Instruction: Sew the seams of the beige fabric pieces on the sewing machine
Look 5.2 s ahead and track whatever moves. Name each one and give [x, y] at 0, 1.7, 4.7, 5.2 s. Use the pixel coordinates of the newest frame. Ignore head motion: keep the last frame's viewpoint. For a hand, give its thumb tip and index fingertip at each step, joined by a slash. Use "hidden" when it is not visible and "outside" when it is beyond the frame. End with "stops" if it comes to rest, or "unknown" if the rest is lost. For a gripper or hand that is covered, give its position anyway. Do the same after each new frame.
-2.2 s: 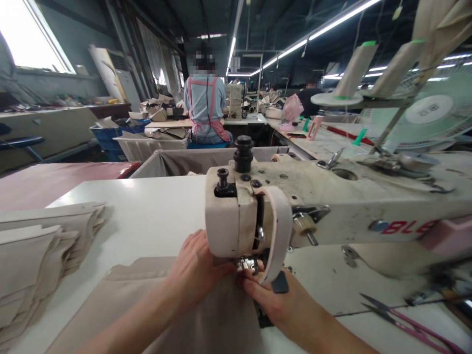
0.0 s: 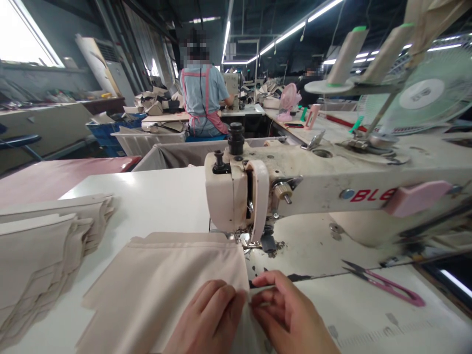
beige fabric piece: [164, 287] [186, 286] [198, 224] [195, 209]
left hand: [244, 315]/[250, 302] [234, 305]/[232, 274] unknown
right hand: [250, 307]/[243, 289] [241, 296]/[232, 285] [251, 289]/[234, 266] [254, 291]/[236, 261]

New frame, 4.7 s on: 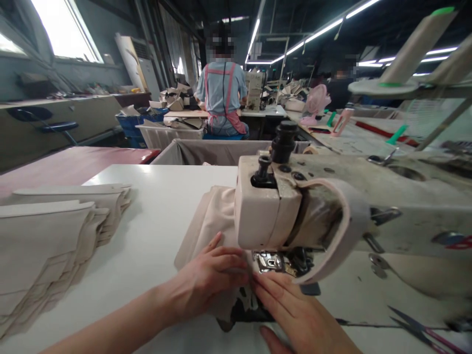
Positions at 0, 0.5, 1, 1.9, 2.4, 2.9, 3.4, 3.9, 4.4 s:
beige fabric piece: [212, 231] [210, 213] [177, 293] [172, 285] [174, 285] [178, 278] [178, 269] [177, 272] [181, 256]
right hand: [269, 322]/[250, 288] [273, 324]/[253, 283] outside/[247, 339] [268, 319]/[254, 282] [268, 308]/[250, 274] [267, 304]/[251, 276] [275, 313]/[253, 293] [278, 350]/[249, 309] [280, 312]/[252, 284]

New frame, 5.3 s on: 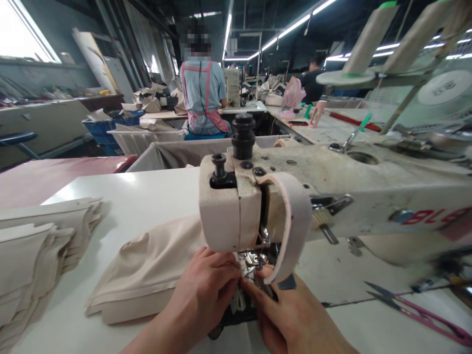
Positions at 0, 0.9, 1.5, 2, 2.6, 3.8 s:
beige fabric piece: [159, 267] [157, 268] [157, 261] [157, 261] [157, 256] [155, 248]
left hand: [233, 276]/[245, 282] [235, 273]/[242, 282] [233, 266]/[239, 277] [235, 268]/[242, 275] [230, 250]/[236, 258] [209, 240]/[219, 240]
right hand: [270, 310]/[245, 289] [273, 307]/[241, 278] [269, 297]/[242, 271] [273, 297]/[241, 270] [275, 294]/[246, 270] [280, 298]/[253, 281]

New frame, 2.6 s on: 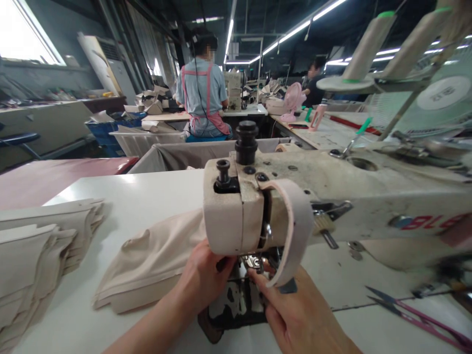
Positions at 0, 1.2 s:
left hand: [231, 252]/[237, 260] [210, 242]/[220, 242]
right hand: [275, 297]/[247, 273] [281, 302]/[254, 285]

